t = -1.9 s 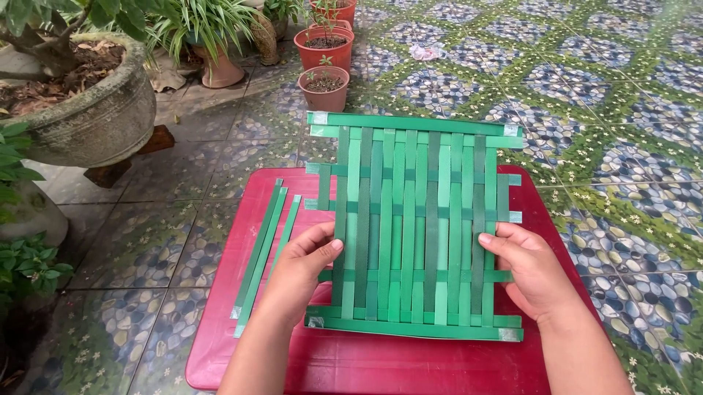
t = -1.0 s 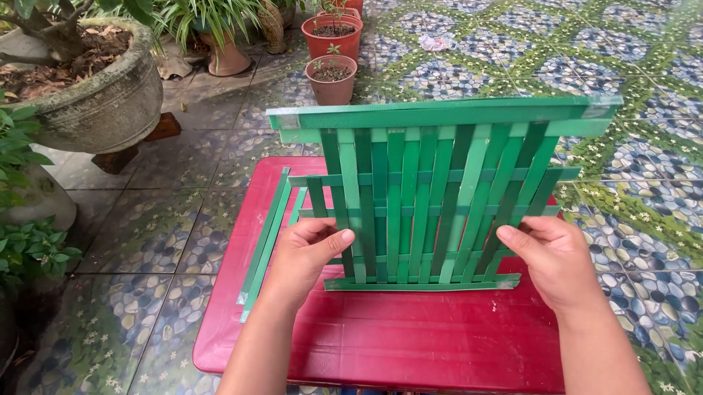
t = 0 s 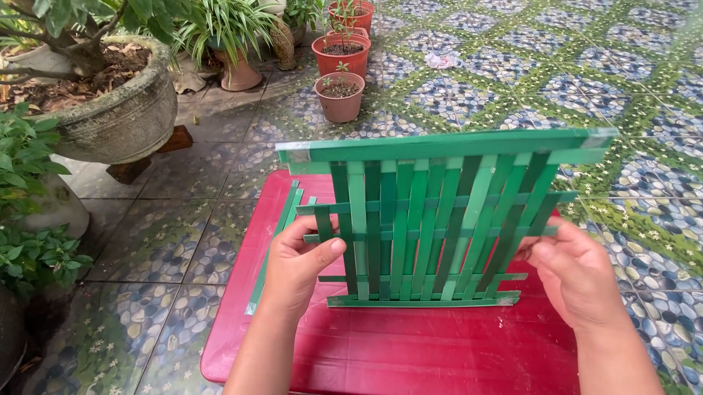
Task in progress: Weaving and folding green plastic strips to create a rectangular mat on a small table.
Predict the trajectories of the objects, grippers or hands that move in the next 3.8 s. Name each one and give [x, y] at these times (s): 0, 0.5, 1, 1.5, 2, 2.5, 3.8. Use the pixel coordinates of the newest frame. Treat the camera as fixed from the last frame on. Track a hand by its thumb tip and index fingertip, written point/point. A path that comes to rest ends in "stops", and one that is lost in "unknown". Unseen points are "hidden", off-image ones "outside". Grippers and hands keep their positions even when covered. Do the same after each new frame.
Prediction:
woven green strip mat: [431, 225] [436, 236] [434, 229] [437, 239] stops
left hand: [344, 243]/[337, 222] [329, 228]/[330, 224] [325, 229]/[323, 222] [310, 218]/[317, 218] [320, 244]/[322, 252] [326, 252]/[323, 260] [329, 257]/[331, 263]
right hand: [537, 246]/[521, 224] [562, 226]/[572, 204] [551, 235]/[552, 217] [593, 214]/[582, 209] [559, 238]/[554, 232] [546, 252]/[537, 254] [540, 253]/[522, 256]

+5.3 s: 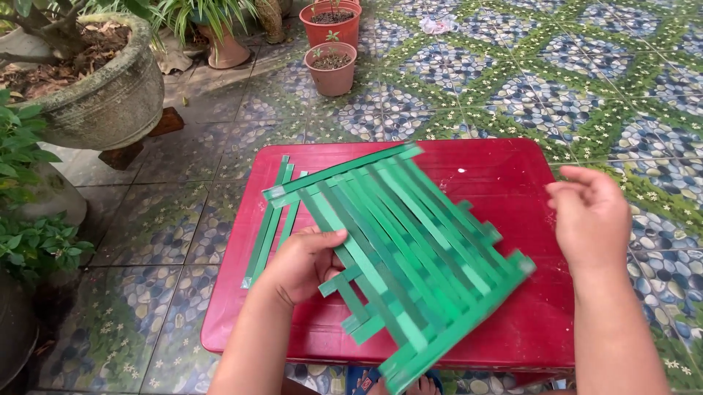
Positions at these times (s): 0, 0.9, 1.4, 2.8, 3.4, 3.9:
woven green strip mat: [398, 255] [403, 233] [397, 238] [388, 195] [401, 208] [400, 198]
green plastic strip: [289, 223] [289, 223] [272, 227] [363, 200] [481, 155] [474, 154]
left hand: [346, 235]/[355, 237] [331, 300]/[339, 286] [263, 267]/[252, 257] [388, 248]/[378, 243] [346, 229]/[323, 217] [345, 220]/[343, 215]
right hand: [568, 195]/[562, 172] [525, 207]/[522, 199] [476, 273]/[494, 247] [399, 261]/[390, 256] [507, 207]/[496, 211] [506, 210]/[495, 212]

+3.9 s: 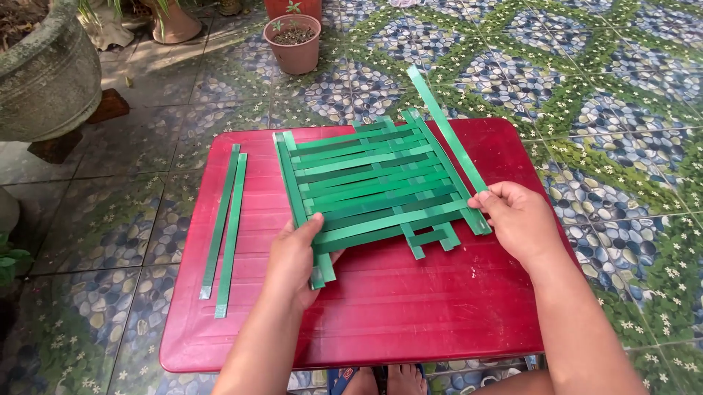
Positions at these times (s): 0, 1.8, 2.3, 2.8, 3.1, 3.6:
woven green strip mat: [376, 189] [375, 213] [379, 215] [384, 216] [385, 217] [389, 218]
green plastic strip: [450, 137] hidden [458, 319] [458, 311] [453, 307] [462, 313]
left hand: [318, 217]/[315, 210] [332, 266]/[356, 226] [333, 268]/[358, 225] [337, 269]/[363, 227] stops

